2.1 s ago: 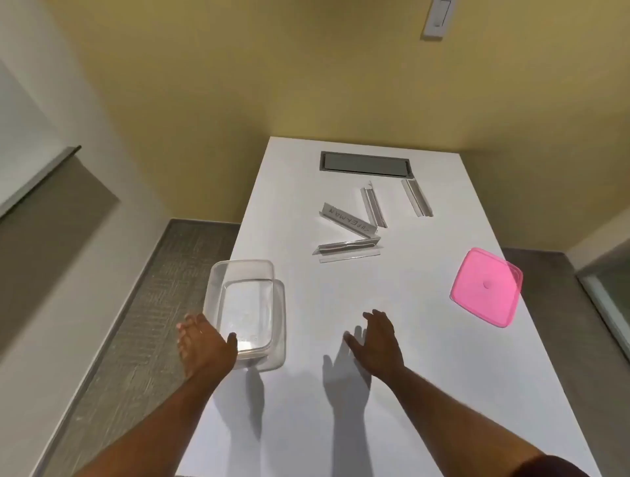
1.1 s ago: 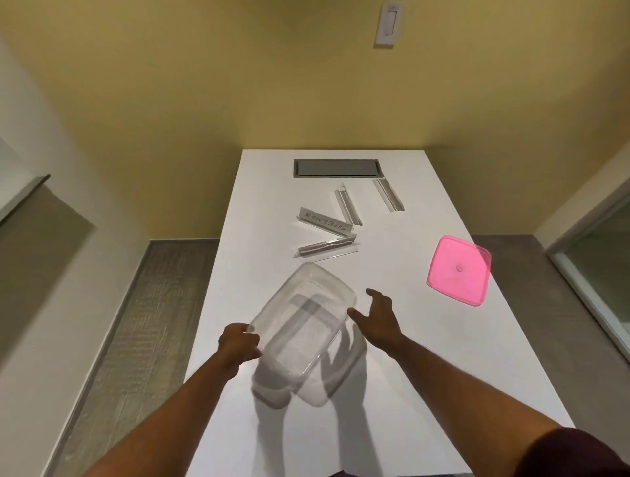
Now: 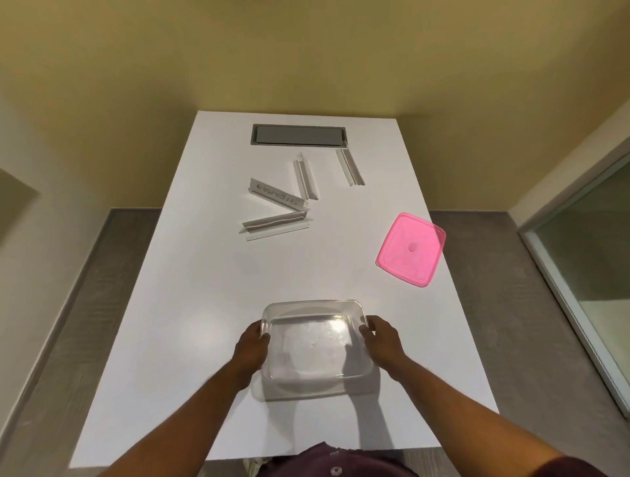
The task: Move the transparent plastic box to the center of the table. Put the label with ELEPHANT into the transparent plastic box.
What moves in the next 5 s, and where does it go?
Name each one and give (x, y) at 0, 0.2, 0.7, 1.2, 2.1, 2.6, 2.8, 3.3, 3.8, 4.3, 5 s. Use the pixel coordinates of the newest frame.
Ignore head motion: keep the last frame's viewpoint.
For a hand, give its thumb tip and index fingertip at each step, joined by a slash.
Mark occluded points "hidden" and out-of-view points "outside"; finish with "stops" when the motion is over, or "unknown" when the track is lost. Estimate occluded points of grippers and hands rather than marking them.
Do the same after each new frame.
ELEPHANT label: (275, 223) (275, 223) (275, 223) (275, 223) (273, 221) (280, 230) (283, 233) (300, 277) (311, 319) (316, 348) (311, 365)
left hand: (263, 334)/(271, 322) (263, 335)/(270, 324) (270, 331)/(267, 331) (254, 288)/(251, 295) (245, 210)/(234, 225) (247, 216)/(244, 222) (244, 230)/(240, 226) (257, 282)/(258, 266) (267, 332)/(267, 312) (276, 349)/(282, 331) (267, 357)/(277, 348)
right hand: (365, 326)/(362, 329) (364, 327)/(361, 329) (357, 329)/(361, 333) (352, 274)/(356, 280) (298, 206)/(301, 209) (309, 214)/(315, 226) (320, 227)/(321, 226) (338, 282)/(344, 262) (344, 324)/(348, 306) (352, 350)/(347, 325) (353, 359)/(346, 349)

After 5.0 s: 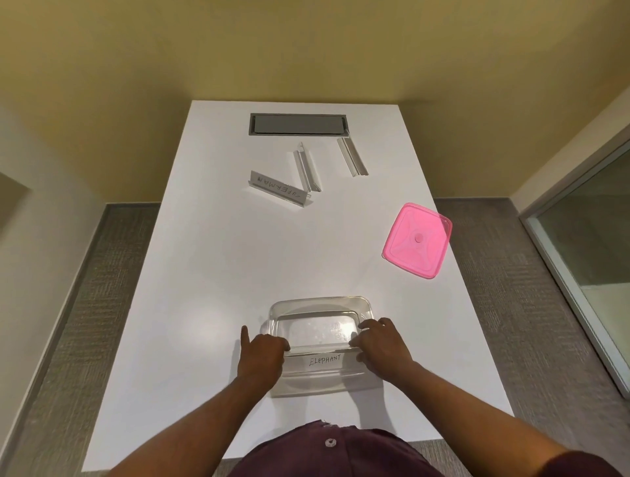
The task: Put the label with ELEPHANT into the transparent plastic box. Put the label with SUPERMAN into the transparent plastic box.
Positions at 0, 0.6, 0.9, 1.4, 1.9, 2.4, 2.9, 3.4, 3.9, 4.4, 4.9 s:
SUPERMAN label: (279, 188) (279, 188) (279, 188) (279, 188) (279, 188) (283, 196) (294, 202) (301, 219) (323, 295) (323, 333) (321, 337)
left hand: (276, 355)/(286, 345) (289, 358)/(292, 344) (288, 327)/(286, 319) (248, 228)/(248, 229) (261, 180)/(245, 171) (263, 182)/(250, 173) (302, 214)/(298, 221) (297, 246)/(288, 237) (292, 299)/(297, 277) (295, 335)/(301, 316) (274, 334)/(294, 315)
right hand: (363, 354)/(355, 344) (353, 357)/(350, 340) (336, 315)/(343, 314) (327, 233)/(327, 238) (306, 195)/(312, 194) (309, 203)/(306, 202) (314, 229)/(311, 226) (315, 245)/(321, 233) (349, 297)/(342, 269) (359, 331)/(353, 325) (366, 332)/(353, 331)

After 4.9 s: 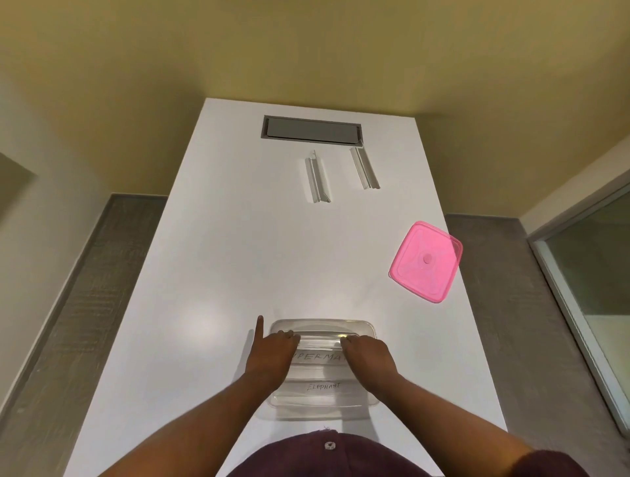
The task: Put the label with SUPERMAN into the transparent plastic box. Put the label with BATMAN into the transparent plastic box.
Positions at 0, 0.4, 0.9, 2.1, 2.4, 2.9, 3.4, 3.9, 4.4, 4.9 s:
BATMAN label: (365, 168) (365, 168) (365, 168) (364, 166) (363, 166) (356, 175) (295, 236) (317, 282) (323, 359) (321, 383)
left hand: (273, 352)/(294, 333) (275, 353)/(293, 338) (299, 332)/(303, 333) (286, 253)/(277, 232) (286, 252)/(277, 231) (298, 247)/(281, 230) (311, 236)/(311, 249) (308, 301)/(300, 272) (308, 359)/(316, 334) (293, 377)/(307, 363)
right hand: (367, 357)/(355, 355) (363, 355)/(351, 352) (343, 340)/(346, 338) (370, 181)/(371, 181) (370, 177)/(368, 175) (374, 191)/(381, 186) (330, 262)/(336, 244) (337, 294)/(350, 258) (342, 359)/(336, 338) (347, 377)/(338, 362)

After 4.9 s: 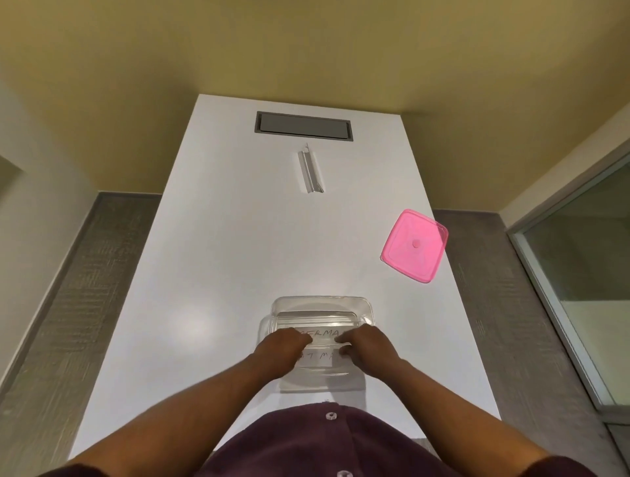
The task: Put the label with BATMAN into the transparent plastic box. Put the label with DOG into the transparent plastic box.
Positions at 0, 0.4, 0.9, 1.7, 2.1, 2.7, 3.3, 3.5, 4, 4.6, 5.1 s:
DOG label: (310, 170) (310, 170) (310, 170) (310, 170) (309, 166) (315, 177) (316, 208) (316, 222) (311, 249) (320, 297) (315, 326)
left hand: (295, 350)/(308, 338) (288, 351)/(300, 346) (305, 309)/(310, 312) (267, 253)/(251, 232) (264, 258)/(251, 239) (267, 259)/(251, 236) (319, 225)/(314, 181) (319, 229)/(312, 188) (309, 243)/(292, 230) (305, 294)/(292, 279) (290, 325)/(288, 310)
right hand: (346, 349)/(336, 336) (337, 355)/(332, 342) (330, 313)/(347, 322) (317, 191)/(324, 190) (315, 190)/(304, 178) (333, 187)/(321, 176) (338, 205)/(330, 198) (333, 215)/(325, 210) (335, 244)/(340, 229) (340, 302)/(342, 288) (350, 319)/(335, 306)

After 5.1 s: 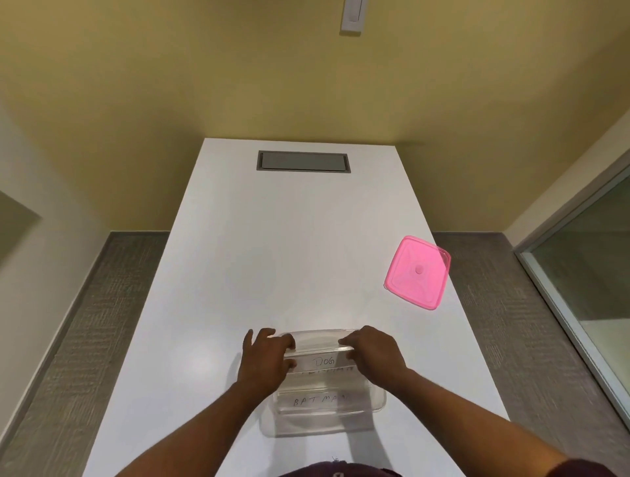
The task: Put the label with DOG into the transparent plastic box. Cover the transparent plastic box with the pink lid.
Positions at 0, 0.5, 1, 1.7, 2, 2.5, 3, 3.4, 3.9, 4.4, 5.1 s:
DOG label: (321, 360) (320, 369) (319, 369) (324, 373) stops
pink lid: (418, 271) (418, 271) (418, 271) (418, 271) (418, 271) (418, 271) (411, 277) (412, 281) (391, 279) (354, 280) (330, 320)
left hand: (295, 360)/(292, 345) (287, 363)/(291, 353) (281, 359)/(289, 353) (293, 339)/(297, 341) (323, 307)/(328, 306) (373, 279)/(363, 273) (404, 280)/(397, 270) (407, 275)/(389, 262) (378, 275)/(387, 256) (325, 252)/(325, 253) (280, 318)/(282, 306)
right hand: (355, 351)/(340, 338) (361, 357)/(347, 355) (354, 357)/(345, 353) (351, 350)/(348, 340) (378, 320)/(378, 314) (431, 290)/(435, 290) (435, 283)/(443, 290) (450, 296)/(445, 290) (432, 294)/(425, 291) (391, 303)/(376, 311) (381, 313)/(378, 316)

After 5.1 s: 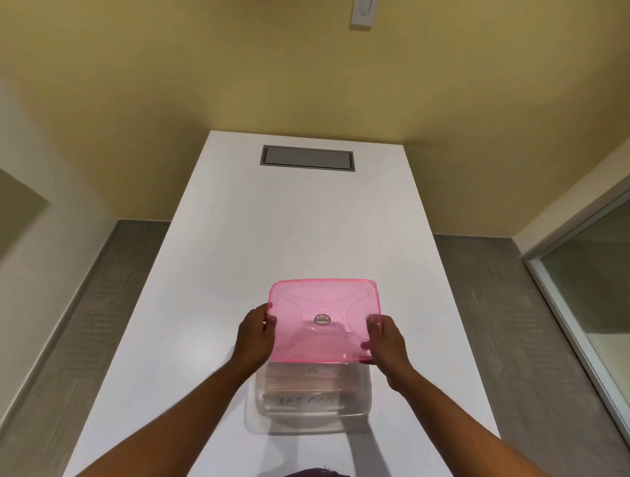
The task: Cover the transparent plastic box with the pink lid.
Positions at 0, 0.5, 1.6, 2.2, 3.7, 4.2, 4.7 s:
pink lid: (323, 320) (313, 357) (314, 370) (313, 369) (314, 372) stops
left hand: (269, 316)/(272, 304) (259, 353)/(255, 349) (257, 374)/(260, 365) (261, 364)/(262, 353) (260, 367)/(259, 360) (260, 349)/(257, 369) (260, 351)/(258, 367)
right hand: (371, 317)/(369, 320) (361, 361)/(367, 357) (368, 374)/(370, 361) (369, 375)/(369, 361) (364, 364)/(368, 372) (366, 352)/(371, 370) (366, 354)/(371, 370)

